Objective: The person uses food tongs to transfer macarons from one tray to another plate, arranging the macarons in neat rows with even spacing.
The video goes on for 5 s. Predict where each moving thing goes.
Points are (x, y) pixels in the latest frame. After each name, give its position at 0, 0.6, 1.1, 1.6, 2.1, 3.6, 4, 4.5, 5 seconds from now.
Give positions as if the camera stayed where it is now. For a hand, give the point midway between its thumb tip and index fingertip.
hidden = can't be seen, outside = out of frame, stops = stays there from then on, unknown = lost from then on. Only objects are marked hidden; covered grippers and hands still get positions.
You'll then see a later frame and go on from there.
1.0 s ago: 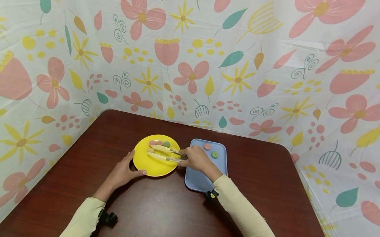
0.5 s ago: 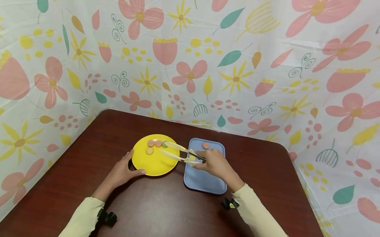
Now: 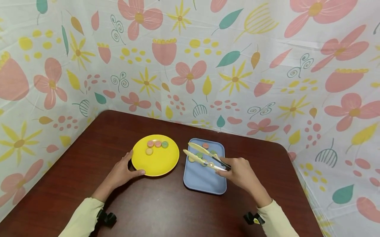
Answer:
cream-tipped food tongs: (207, 157) (220, 167) (222, 171) (222, 172) (219, 167) (178, 152) (175, 155) (174, 155) (187, 156)
yellow macaron: (204, 164) (204, 164) (204, 164) (204, 162) (200, 157) (160, 147) (157, 151) stops
right hand: (223, 165) (236, 176) (236, 180) (236, 181) (234, 176) (193, 159) (191, 163) (190, 162) (202, 162)

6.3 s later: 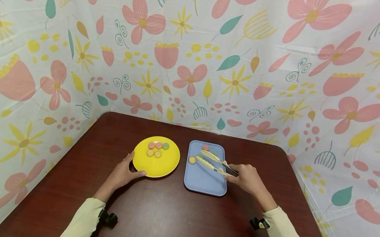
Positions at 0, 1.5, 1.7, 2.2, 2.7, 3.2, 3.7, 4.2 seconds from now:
cream-tipped food tongs: (217, 164) (217, 165) (217, 164) (214, 160) (205, 155) (196, 155) (188, 157) (184, 158)
green macaron: (200, 157) (201, 156) (201, 155) (198, 151) (187, 147) (178, 147) (171, 150) (167, 152)
right hand: (232, 172) (231, 173) (232, 172) (229, 167) (220, 162) (211, 164) (203, 163) (198, 165)

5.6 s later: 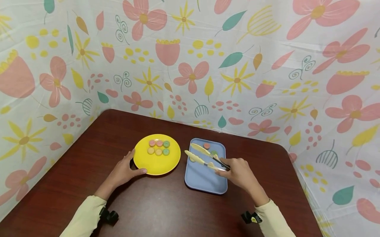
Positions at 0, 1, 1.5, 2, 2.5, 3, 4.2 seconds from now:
cream-tipped food tongs: (208, 158) (212, 166) (211, 166) (211, 167) (213, 162) (206, 155) (181, 152)
yellow macaron: (193, 159) (193, 159) (193, 159) (193, 158) (194, 152) (186, 145) (163, 146)
right hand: (223, 166) (227, 173) (226, 173) (226, 174) (228, 170) (221, 162) (197, 159)

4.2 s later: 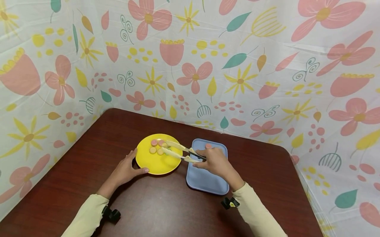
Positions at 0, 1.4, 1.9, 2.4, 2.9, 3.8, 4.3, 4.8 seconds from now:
cream-tipped food tongs: (183, 152) (171, 160) (193, 156) (222, 155) (234, 158) (235, 162) stops
yellow macaron: (165, 145) (151, 158) stops
right hand: (199, 160) (187, 166) (208, 163) (238, 163) (249, 165) (250, 170) stops

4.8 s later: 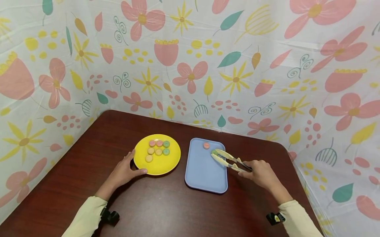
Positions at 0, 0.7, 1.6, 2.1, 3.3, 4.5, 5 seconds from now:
cream-tipped food tongs: (232, 161) (226, 156) (205, 150) (191, 151) (177, 162) (200, 151) (219, 148)
green macaron: (214, 153) (209, 147) (186, 142) (171, 146) (159, 157) stops
right hand: (246, 170) (241, 166) (221, 157) (207, 160) (194, 167) (215, 158) (233, 155)

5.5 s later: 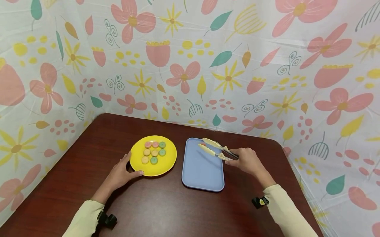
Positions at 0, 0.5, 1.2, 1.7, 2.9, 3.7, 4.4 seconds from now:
cream-tipped food tongs: (218, 150) (218, 151) (218, 151) (219, 152) (205, 150) (187, 158) (183, 161)
pink macaron: (202, 145) (202, 145) (203, 144) (204, 144) (184, 144) (168, 153) (164, 157)
right hand: (233, 156) (233, 157) (232, 158) (234, 158) (221, 156) (204, 162) (199, 165)

